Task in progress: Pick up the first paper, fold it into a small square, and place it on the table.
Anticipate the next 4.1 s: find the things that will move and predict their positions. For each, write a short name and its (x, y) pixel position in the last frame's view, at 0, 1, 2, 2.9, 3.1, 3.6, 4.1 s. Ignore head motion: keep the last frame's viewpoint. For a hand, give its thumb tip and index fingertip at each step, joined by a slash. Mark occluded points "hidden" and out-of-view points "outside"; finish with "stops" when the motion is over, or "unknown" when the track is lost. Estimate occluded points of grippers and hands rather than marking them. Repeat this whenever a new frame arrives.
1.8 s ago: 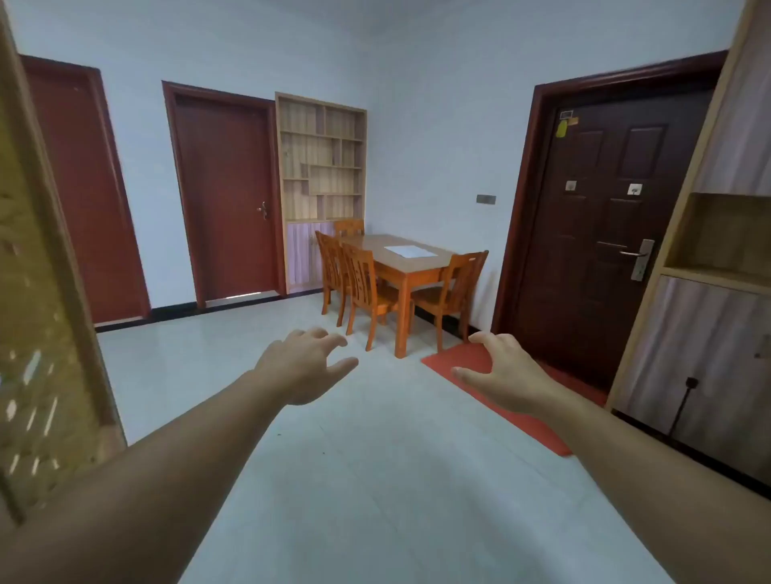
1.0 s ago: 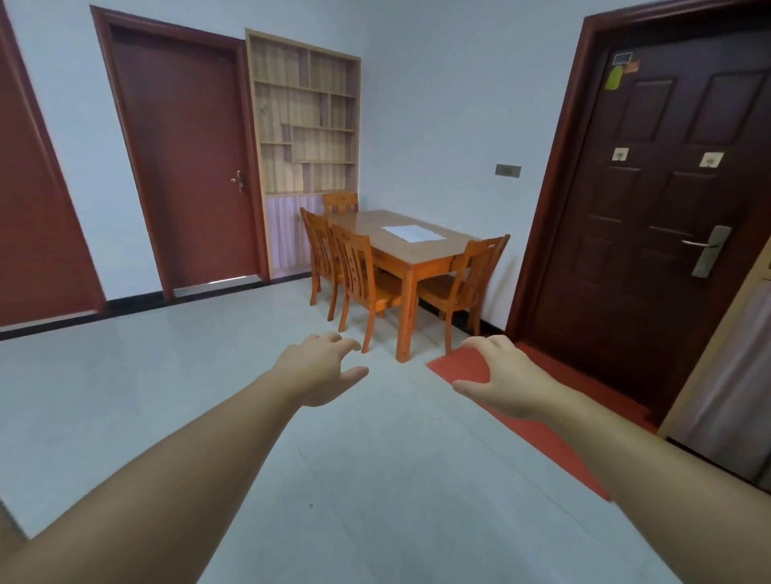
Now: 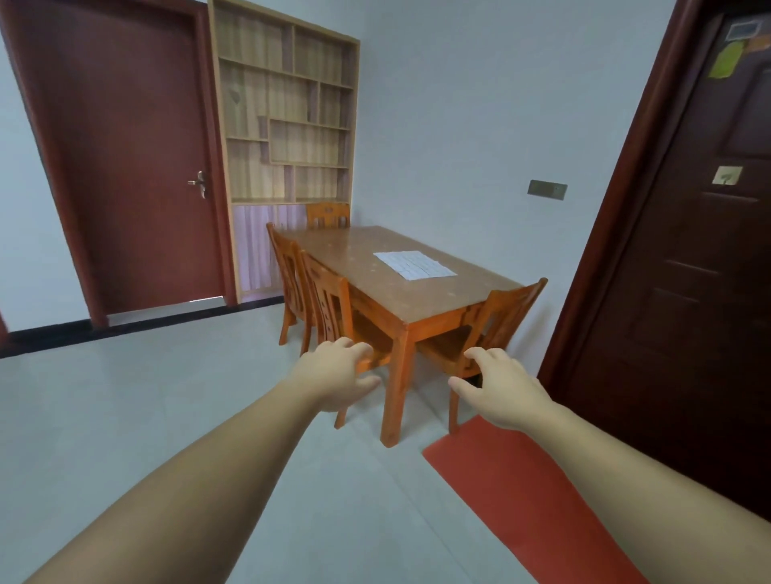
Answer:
left hand: (384, 375)/(373, 350) (415, 257)/(410, 248) (407, 268)/(402, 267) (408, 277)/(404, 277) stops
right hand: (449, 373)/(465, 347) (440, 258)/(446, 250) (416, 268)/(418, 267) (410, 278)/(414, 277) stops

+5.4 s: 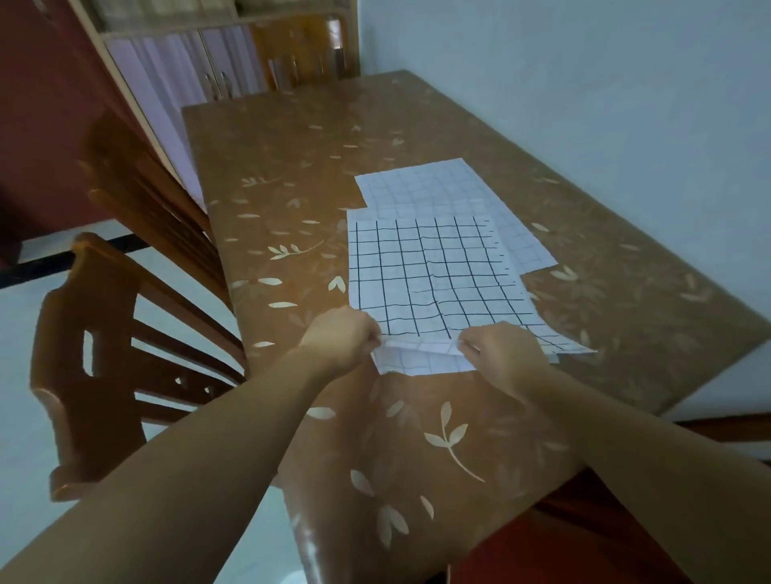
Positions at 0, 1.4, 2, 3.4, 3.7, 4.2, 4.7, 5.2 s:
white grid-patterned paper: (436, 283) (418, 326) (406, 372) (419, 326) (449, 288) (495, 228) (423, 294) (432, 322)
white paper with faint grid: (422, 359) (440, 241) stops
left hand: (372, 337)/(365, 349) (377, 389)/(356, 383) (379, 443)/(358, 442) (348, 277)/(346, 286) (368, 265)/(349, 207) (407, 268)/(406, 269) (364, 254)/(375, 272) (364, 268)/(358, 276)
right hand: (463, 336)/(467, 347) (449, 391)/(483, 388) (438, 447)/(465, 471) (498, 298)/(502, 305) (493, 235)/(503, 235) unknown

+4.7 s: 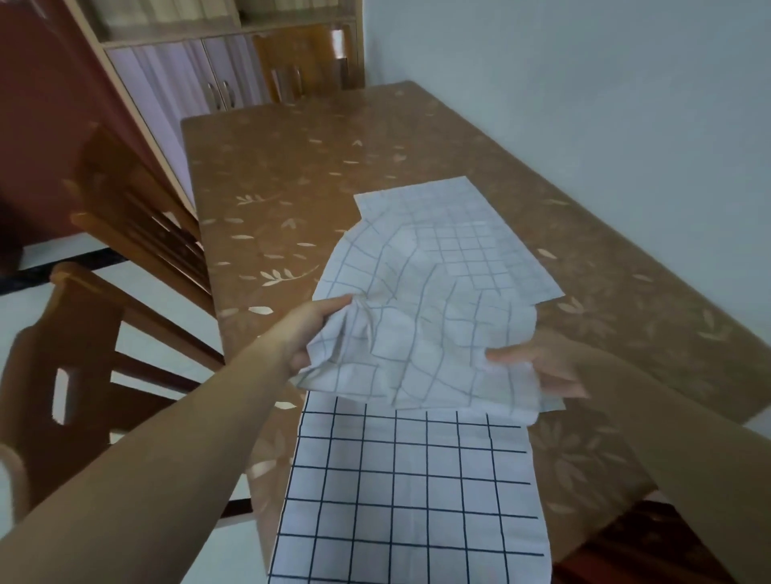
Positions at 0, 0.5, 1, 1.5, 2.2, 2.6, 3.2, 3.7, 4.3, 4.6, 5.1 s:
white grid-patterned paper: (419, 337) (427, 368) (432, 325) (360, 395) (315, 485) (436, 550) (497, 553) (497, 478) (484, 498) (459, 480) (485, 471)
left hand: (355, 295)/(367, 312) (354, 312)/(349, 317) (349, 236)/(340, 284) (383, 248)/(349, 268) (300, 172)/(286, 181) (386, 156)/(361, 149) (316, 390)/(423, 449) (404, 409)/(405, 401) (314, 375)/(330, 365) (264, 365)/(290, 342) (263, 360)/(252, 368)
right hand: (478, 357)/(472, 352) (511, 321)/(519, 312) (564, 281)/(580, 298) (399, 292)/(433, 325) (422, 423)/(436, 447) (477, 510)/(481, 510) (602, 386)/(596, 392) (629, 413)/(614, 371) (685, 459)/(691, 422) (697, 412)/(685, 404) (728, 372)/(730, 413)

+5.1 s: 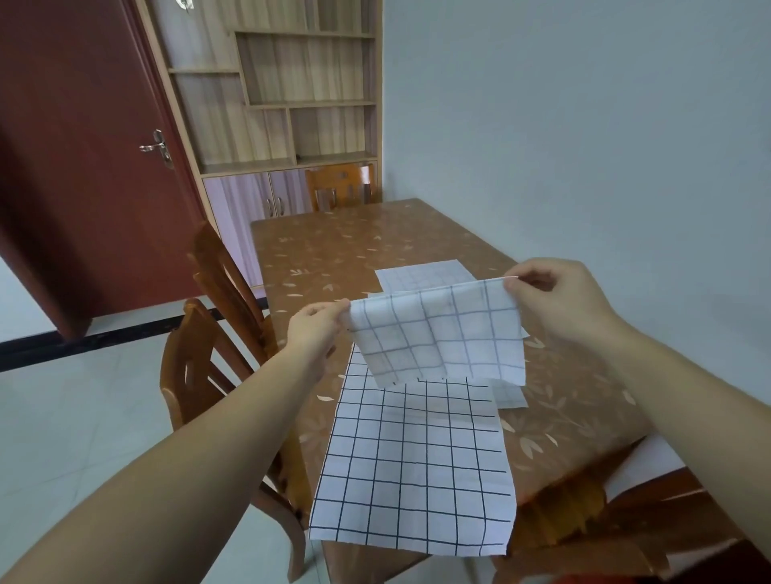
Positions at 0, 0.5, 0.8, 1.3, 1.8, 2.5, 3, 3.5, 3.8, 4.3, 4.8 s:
white grid-patterned paper: (438, 334) (484, 371) (499, 363) (462, 430) (445, 392) (441, 389) (396, 410) (428, 391) (443, 357) (492, 420) (493, 407)
left hand: (349, 299)/(342, 305) (484, 317)/(460, 336) (442, 382)/(430, 384) (432, 357)/(445, 377) (446, 343)/(441, 355) (434, 331)/(432, 338) (437, 337)/(428, 349) (429, 322)/(425, 318) (373, 324)/(401, 354) (396, 360)/(406, 389) (423, 346)/(461, 370)
right hand: (507, 279)/(501, 285) (483, 282)/(478, 285) (519, 257)/(512, 260) (533, 393)/(508, 401) (479, 326)/(472, 334) (442, 350)/(448, 347) (439, 343)/(437, 347) (437, 346)/(441, 361) (485, 298)/(477, 301) (497, 356)/(496, 365) (529, 363)/(534, 369)

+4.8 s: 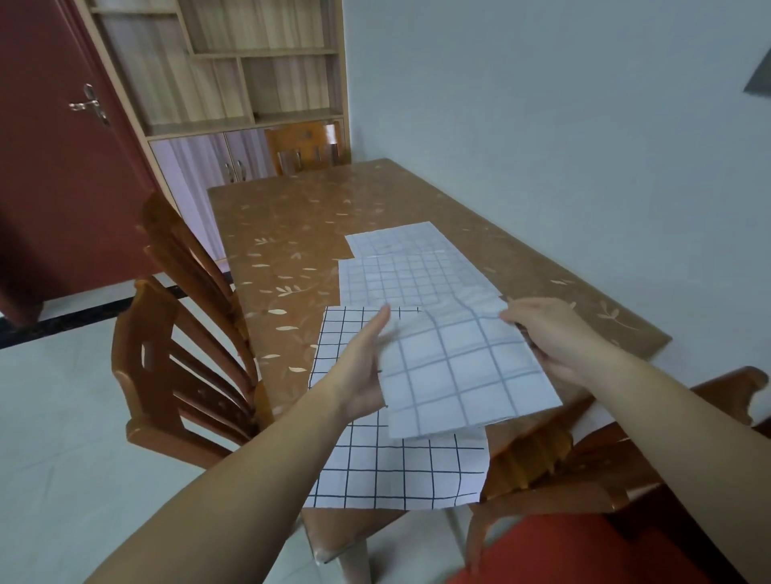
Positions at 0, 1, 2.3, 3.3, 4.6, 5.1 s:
white grid-patterned paper: (464, 367) (442, 329) (440, 355) (446, 305) (458, 325) (464, 389)
left hand: (391, 310)/(432, 332) (389, 291)/(407, 289) (454, 315)/(445, 317) (423, 284)/(432, 295) (418, 311)/(425, 318) (443, 303)/(435, 330)
right hand: (499, 320)/(504, 327) (508, 294)/(500, 288) (450, 311)/(453, 319) (477, 300)/(450, 298) (481, 318)/(497, 301) (437, 319)/(463, 342)

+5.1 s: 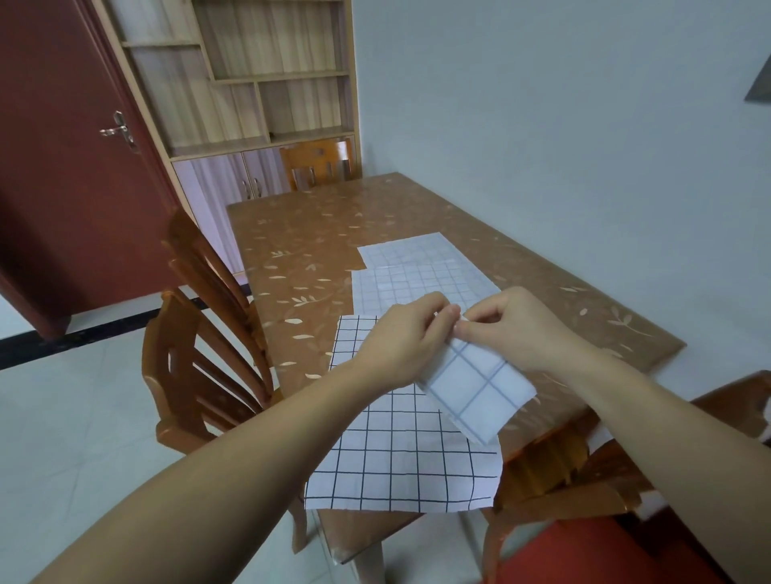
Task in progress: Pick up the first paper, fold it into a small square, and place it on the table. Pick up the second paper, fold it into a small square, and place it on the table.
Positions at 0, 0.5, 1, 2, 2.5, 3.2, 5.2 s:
white grid-patterned paper: (472, 385) (424, 349) (486, 352) (561, 366) (556, 356) (543, 376) hidden
white grid-patterned paper: (404, 421) (404, 421) (404, 421) (404, 421) (404, 421) (404, 421) (452, 392)
left hand: (452, 307)/(445, 332) (410, 281)/(400, 306) (465, 352)/(465, 355) (536, 377)/(542, 388) (458, 362)/(460, 370) (389, 516)/(383, 457) (278, 284)/(355, 310)
right hand: (446, 322)/(471, 344) (488, 345)/(484, 357) (503, 363)/(498, 361) (585, 369)/(580, 372) (535, 371)/(536, 364) (465, 473)/(497, 455) (492, 282)/(468, 297)

